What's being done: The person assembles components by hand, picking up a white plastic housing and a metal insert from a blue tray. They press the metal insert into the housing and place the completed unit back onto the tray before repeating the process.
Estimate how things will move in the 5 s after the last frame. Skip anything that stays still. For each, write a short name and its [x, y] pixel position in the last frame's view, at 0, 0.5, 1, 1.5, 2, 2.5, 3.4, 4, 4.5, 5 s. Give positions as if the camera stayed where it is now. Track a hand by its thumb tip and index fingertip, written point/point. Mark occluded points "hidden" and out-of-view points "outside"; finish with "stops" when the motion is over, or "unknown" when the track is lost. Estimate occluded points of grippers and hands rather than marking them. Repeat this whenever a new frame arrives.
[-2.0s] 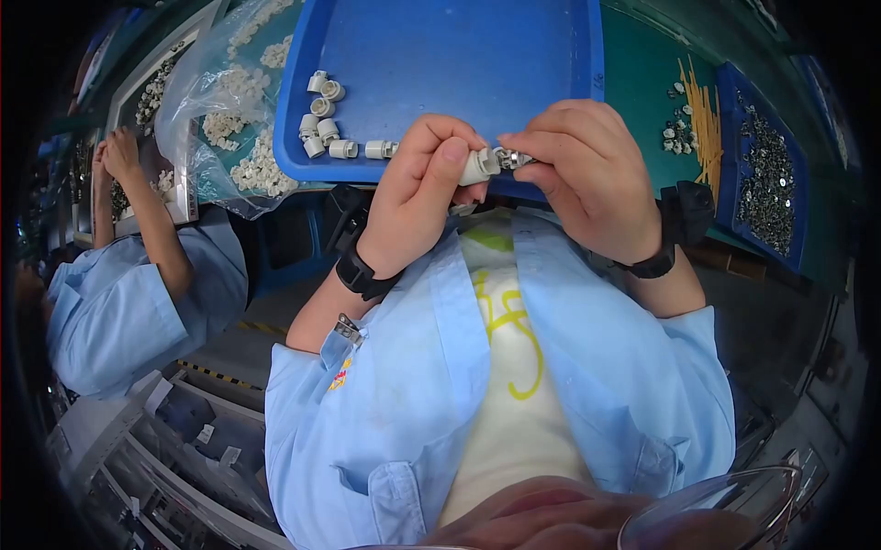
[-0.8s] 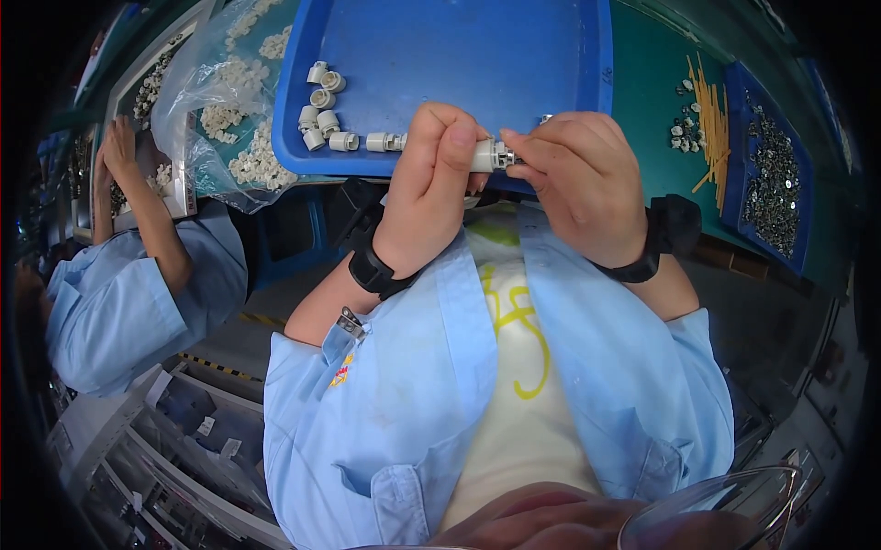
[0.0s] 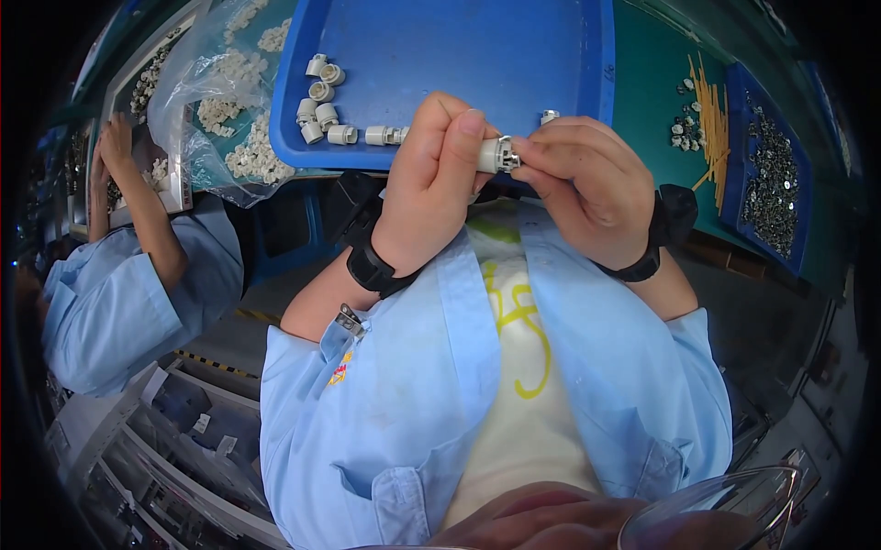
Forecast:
white plastic housing: [489, 155] [472, 158] [464, 146] [480, 148] [496, 151] [498, 154] [504, 177] [498, 149] outside outside
metal insert: [508, 155] [482, 156] [472, 149] [485, 155] [505, 157] [505, 160] [511, 181] [509, 156] hidden outside
left hand: [477, 120]/[484, 138] [460, 125]/[468, 139] [451, 109]/[462, 131] [463, 102]/[471, 132] [488, 104]/[484, 135] [490, 111]/[484, 135] [507, 138]/[490, 149] [479, 109]/[480, 106] [459, 89]/[455, 77] [457, 106]/[452, 107]
right hand: [525, 170]/[525, 147] [509, 180]/[510, 160] [495, 176]/[500, 159] [505, 173]/[513, 163] [515, 173]/[528, 167] [519, 179]/[527, 168] [520, 195]/[519, 153] [503, 197]/[501, 131] outside outside

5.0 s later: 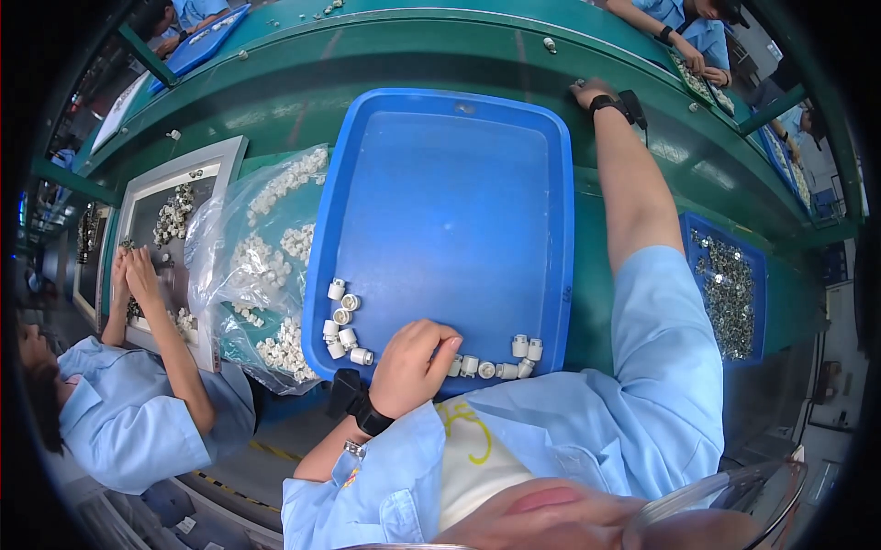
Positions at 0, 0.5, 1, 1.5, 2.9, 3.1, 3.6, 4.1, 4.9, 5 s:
white plastic housing: [575, 87] [565, 102] [565, 102] [565, 102] hidden hidden hidden hidden hidden hidden
metal insert: [580, 84] [566, 101] [566, 101] [566, 101] hidden hidden hidden hidden hidden hidden
white plastic housing: [336, 289] [336, 289] [349, 291] [363, 293] [459, 393] [462, 391] [466, 406] [470, 395] stops
metal insert: hidden hidden hidden [652, 257] [490, 383] [492, 383] [493, 408] [500, 391] stops
white plastic housing: [351, 301] [351, 301] [364, 301] [391, 322] stops
left hand: [453, 342]/[449, 341] [450, 340]/[446, 337] [356, 303]/[348, 281] [366, 300]/[363, 279] [486, 390]/[493, 370] [484, 387]/[493, 372] [495, 412]/[496, 397] [494, 402]/[498, 387] stops
right hand: [569, 84]/[585, 86] [615, 235]/[615, 213] [637, 271]/[643, 261] [657, 260]/[655, 247] [506, 395]/[504, 382] [508, 395]/[505, 387] [503, 409]/[497, 400] [508, 398]/[510, 390] [508, 406]/[499, 396] [513, 399]/[508, 387]

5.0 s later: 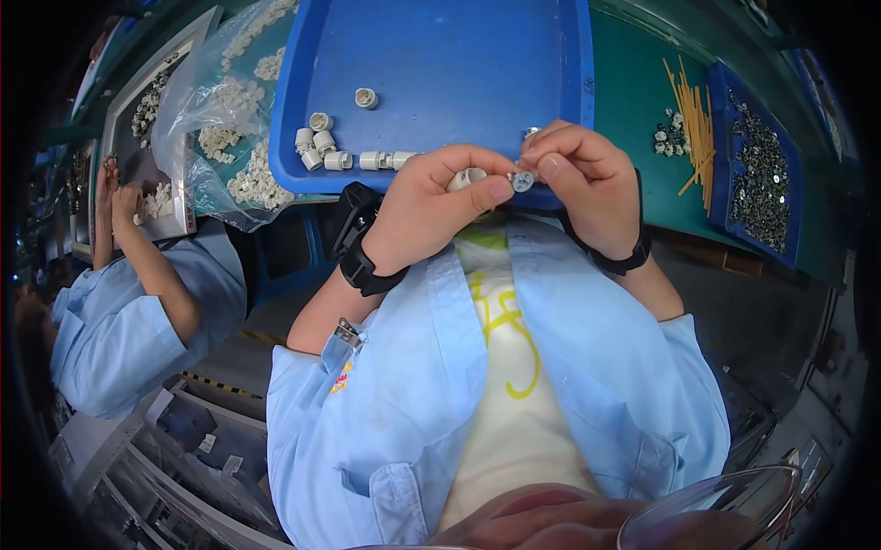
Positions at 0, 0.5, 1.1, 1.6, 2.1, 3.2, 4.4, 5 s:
white plastic housing: [467, 179] [467, 182] [465, 183] [468, 183] [468, 180] [477, 174] [486, 180] [486, 185]
left hand: [505, 189]/[508, 172] [508, 190]/[509, 173] [505, 195]/[507, 176] [497, 188]/[507, 175] [494, 179]/[509, 171] [493, 183]/[496, 145] [499, 204]/[487, 164] [498, 215]/[485, 176]
right hand: [533, 184]/[525, 162] [534, 187]/[530, 173] [532, 198]/[516, 174] [528, 202]/[522, 185] [530, 197]/[528, 182] [532, 193]/[517, 166] [534, 190]/[510, 160] [527, 198]/[509, 167]

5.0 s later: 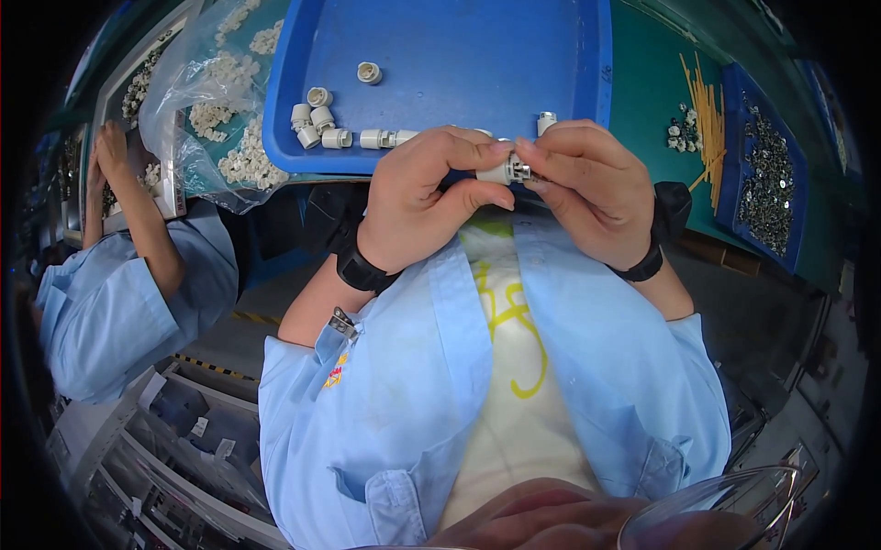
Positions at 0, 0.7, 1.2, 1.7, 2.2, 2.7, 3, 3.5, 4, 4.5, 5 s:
white plastic housing: [494, 169] [496, 173] [504, 193] [509, 183] [497, 168] [514, 85] hidden hidden hidden hidden hidden
metal insert: [519, 169] [521, 173] [521, 194] [521, 183] [517, 166] [539, 80] hidden hidden hidden hidden hidden
white plastic housing: [369, 73] [369, 73] [369, 73] [369, 73] [369, 73] [369, 73] [369, 73] [382, 92] [377, 82] [431, 97] [442, 104]
left hand: [506, 201]/[494, 159] [508, 208]/[488, 166] [514, 224]/[502, 187] [518, 211]/[505, 177] [511, 202]/[489, 159] [513, 158]/[491, 102] [408, 100]/[391, 55] [392, 109]/[391, 76] [386, 93]/[382, 66] [440, 109]/[439, 78] [453, 118]/[452, 88]
right hand: [537, 185]/[521, 152] [541, 198]/[536, 171] [540, 200]/[530, 171] [536, 186]/[507, 157] [531, 153]/[497, 146] [520, 115]/[511, 78] outside outside [655, 87]/[663, 64] [664, 106]/[668, 99] [660, 116]/[672, 107]

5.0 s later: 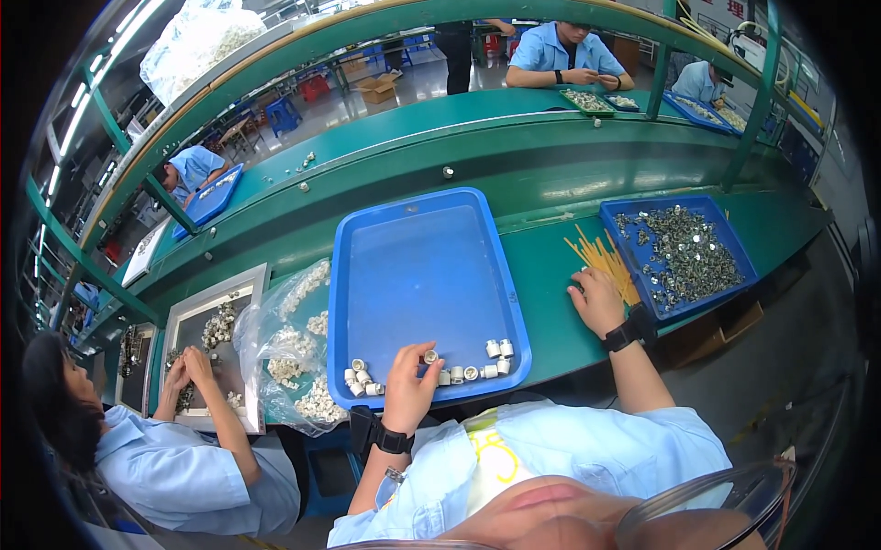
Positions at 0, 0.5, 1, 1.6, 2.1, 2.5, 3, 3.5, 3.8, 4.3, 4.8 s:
white plastic housing: [429, 356] [431, 358] [430, 356] [425, 356] [437, 360] [436, 362] [436, 363] [433, 365] [439, 371] [446, 375] [437, 380]
metal insert: hidden [580, 302] [583, 297] [585, 273] [488, 315] [469, 341] [465, 347] [459, 352] [468, 364] [479, 370] [468, 361]
left hand: [439, 363]/[433, 346] [440, 367]/[434, 352] [439, 367]/[434, 344] [432, 363]/[427, 344] [450, 358]/[451, 345] [462, 357]/[459, 344] [463, 357]/[459, 342] [459, 360]/[458, 347] [464, 367]/[463, 355] [469, 375]/[472, 357] [459, 369]/[454, 358]
right hand: [572, 291]/[577, 278] [576, 309]/[581, 297] [578, 301]/[584, 291] [588, 274]/[582, 264] [496, 318]/[484, 306] [478, 346]/[467, 334] [475, 352]/[466, 341] [479, 354]/[466, 337] [476, 370]/[460, 350] [484, 369]/[465, 356] [480, 372]/[462, 347]

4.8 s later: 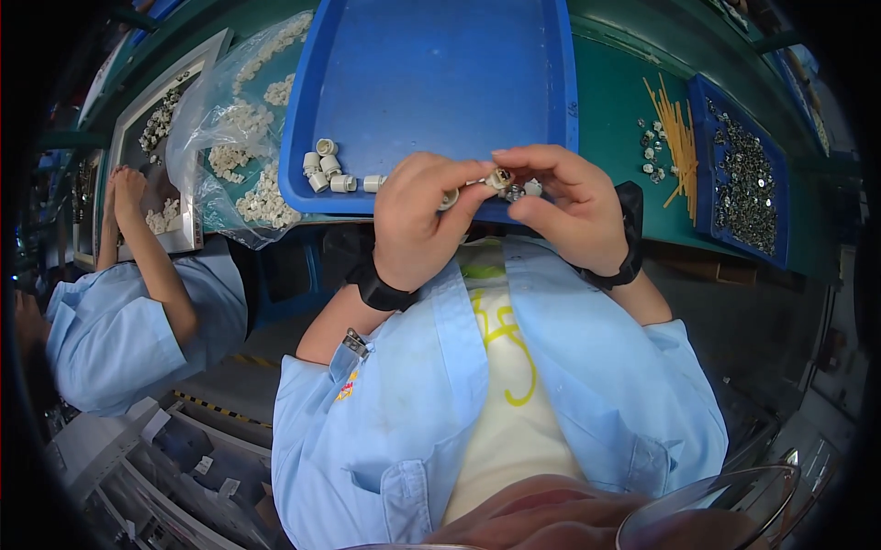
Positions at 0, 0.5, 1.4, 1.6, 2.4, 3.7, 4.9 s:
white plastic housing: [447, 198] [447, 188] [448, 185] [447, 187] [454, 193] [482, 191] [488, 204]
metal insert: [501, 180] [496, 181] [493, 172] [495, 174] [501, 184] [505, 186] [505, 203]
left hand: [481, 187]/[480, 168] [483, 188]/[483, 171] [482, 176]/[487, 158] [480, 180]/[493, 173] [486, 189]/[495, 190] [493, 209]/[484, 169] [495, 224]/[471, 206]
right hand: [517, 203]/[499, 156] [516, 189]/[504, 152] [503, 188]/[495, 158] [501, 193]/[496, 157] [511, 184]/[489, 173] [521, 191]/[504, 165] [514, 215]/[515, 196]

